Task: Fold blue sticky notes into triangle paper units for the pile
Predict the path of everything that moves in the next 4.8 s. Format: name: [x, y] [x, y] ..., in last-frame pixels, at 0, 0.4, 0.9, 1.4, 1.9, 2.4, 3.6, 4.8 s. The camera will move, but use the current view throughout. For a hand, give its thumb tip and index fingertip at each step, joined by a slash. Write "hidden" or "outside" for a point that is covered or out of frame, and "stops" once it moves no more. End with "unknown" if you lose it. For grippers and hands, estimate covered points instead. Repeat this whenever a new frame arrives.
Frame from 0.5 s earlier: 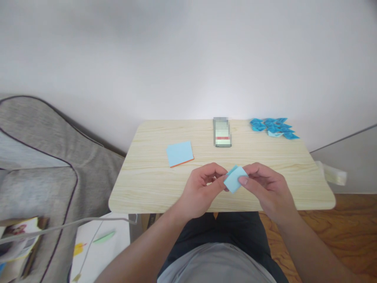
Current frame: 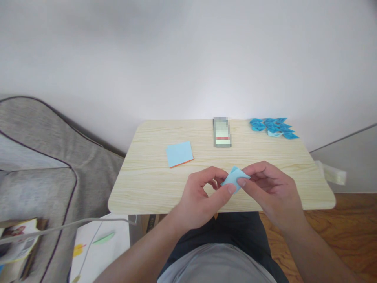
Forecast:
light blue folded sticky note: [235, 178] [237, 183] [237, 185] [236, 182] [237, 181] [229, 168] [226, 173] [223, 178]
left hand: [233, 186]/[233, 183] [232, 185]/[232, 186] [232, 186]/[234, 186] [228, 185]/[230, 184] [229, 184]/[228, 190] [223, 174]/[221, 182] [225, 176]/[223, 176] [219, 186]/[223, 186]
right hand: [240, 181]/[245, 176] [243, 181]/[242, 173] [243, 182]/[244, 180] [242, 185]/[244, 179] [242, 180]/[244, 177] [231, 179]/[229, 189] [236, 167]/[229, 179] [230, 182]/[226, 180]

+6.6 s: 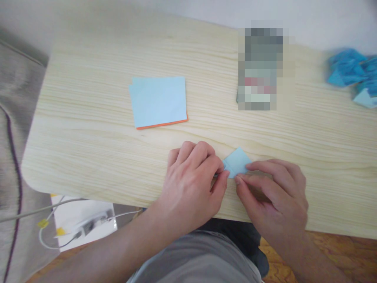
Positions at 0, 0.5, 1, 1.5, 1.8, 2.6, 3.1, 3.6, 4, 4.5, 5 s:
light blue folded sticky note: [237, 164] [237, 163] [237, 162] [237, 163] [238, 164] [238, 169] [237, 171] [233, 168] [230, 165] [230, 163] [229, 162]
left hand: [225, 172]/[220, 175] [224, 173]/[220, 174] [225, 173]/[219, 173] [225, 173]/[219, 172] [220, 175]/[227, 170] [214, 176]/[227, 175] [213, 162]/[228, 165] [227, 175]/[232, 164] [223, 175]/[229, 171] [227, 175]/[226, 174] [227, 176]/[228, 168]
right hand: [241, 181]/[242, 183] [241, 182]/[243, 184] [241, 182]/[241, 184] [241, 192]/[236, 179] [238, 199]/[235, 179] [245, 196]/[238, 180] [254, 182]/[240, 176] [241, 180]/[237, 176] [238, 171]/[240, 172] [238, 168]/[241, 171] [238, 167]/[240, 169]

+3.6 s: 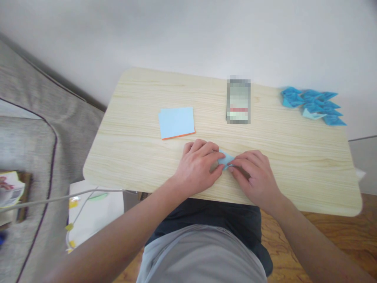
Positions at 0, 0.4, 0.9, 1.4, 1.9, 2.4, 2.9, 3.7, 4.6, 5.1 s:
left hand: [223, 165]/[226, 158] [220, 165]/[224, 163] [223, 164]/[222, 165] [223, 165]/[223, 161] [222, 165]/[223, 162] [222, 166]/[223, 161] [222, 165]/[224, 157] [220, 160]/[226, 157] [224, 173]/[227, 163] [222, 174]/[230, 159]
right hand: [233, 169]/[230, 167] [230, 163]/[232, 164] [230, 161]/[232, 163] [230, 161]/[232, 163] [229, 161]/[233, 160] [234, 162]/[236, 157] [238, 162]/[233, 158] [239, 169]/[237, 158] [233, 170]/[231, 159] [233, 166]/[229, 158]

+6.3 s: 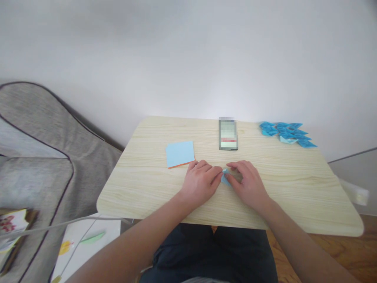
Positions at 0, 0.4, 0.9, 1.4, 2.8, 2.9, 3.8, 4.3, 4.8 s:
light blue folded sticky note: [225, 175] [229, 164] [224, 160] [225, 162] [226, 172] stops
left hand: [221, 174]/[221, 174] [221, 162]/[225, 160] [221, 165]/[222, 159] [222, 166]/[222, 163] [221, 175]/[222, 176] [220, 175]/[221, 176] [218, 172]/[217, 174] [217, 172]/[222, 171] [223, 172]/[220, 174]
right hand: [228, 175]/[227, 167] [231, 155]/[229, 153] [224, 156]/[223, 152] [225, 158]/[224, 156] [229, 182]/[227, 177] [229, 181]/[227, 177] [233, 176]/[234, 177] stops

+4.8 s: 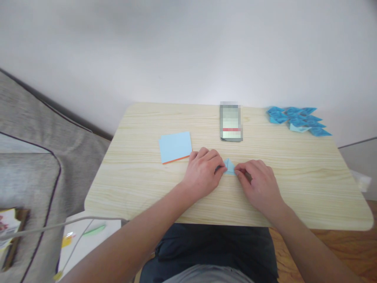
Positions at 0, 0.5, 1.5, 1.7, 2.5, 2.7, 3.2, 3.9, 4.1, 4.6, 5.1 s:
light blue folded sticky note: [229, 167] [229, 167] [231, 167] [232, 167] [233, 167] [235, 170] [239, 175] [237, 170] [236, 170] [232, 174] [231, 174]
left hand: [225, 167]/[222, 169] [221, 165]/[223, 168] [219, 168]/[234, 165] [222, 169]/[233, 164] [233, 173]/[231, 172] [238, 179]/[232, 177] [235, 189]/[237, 180] [236, 174]/[244, 166] [229, 172]/[232, 175] [224, 180]/[223, 181] [226, 182]/[223, 181]
right hand: [238, 171]/[237, 173] [240, 171]/[237, 171] [235, 187]/[230, 173] [237, 183]/[230, 172] [242, 168]/[242, 170] [245, 168]/[244, 172] [247, 169]/[249, 172] [243, 175]/[244, 178] [246, 174]/[240, 175] [241, 183]/[238, 181] [241, 180]/[239, 179]

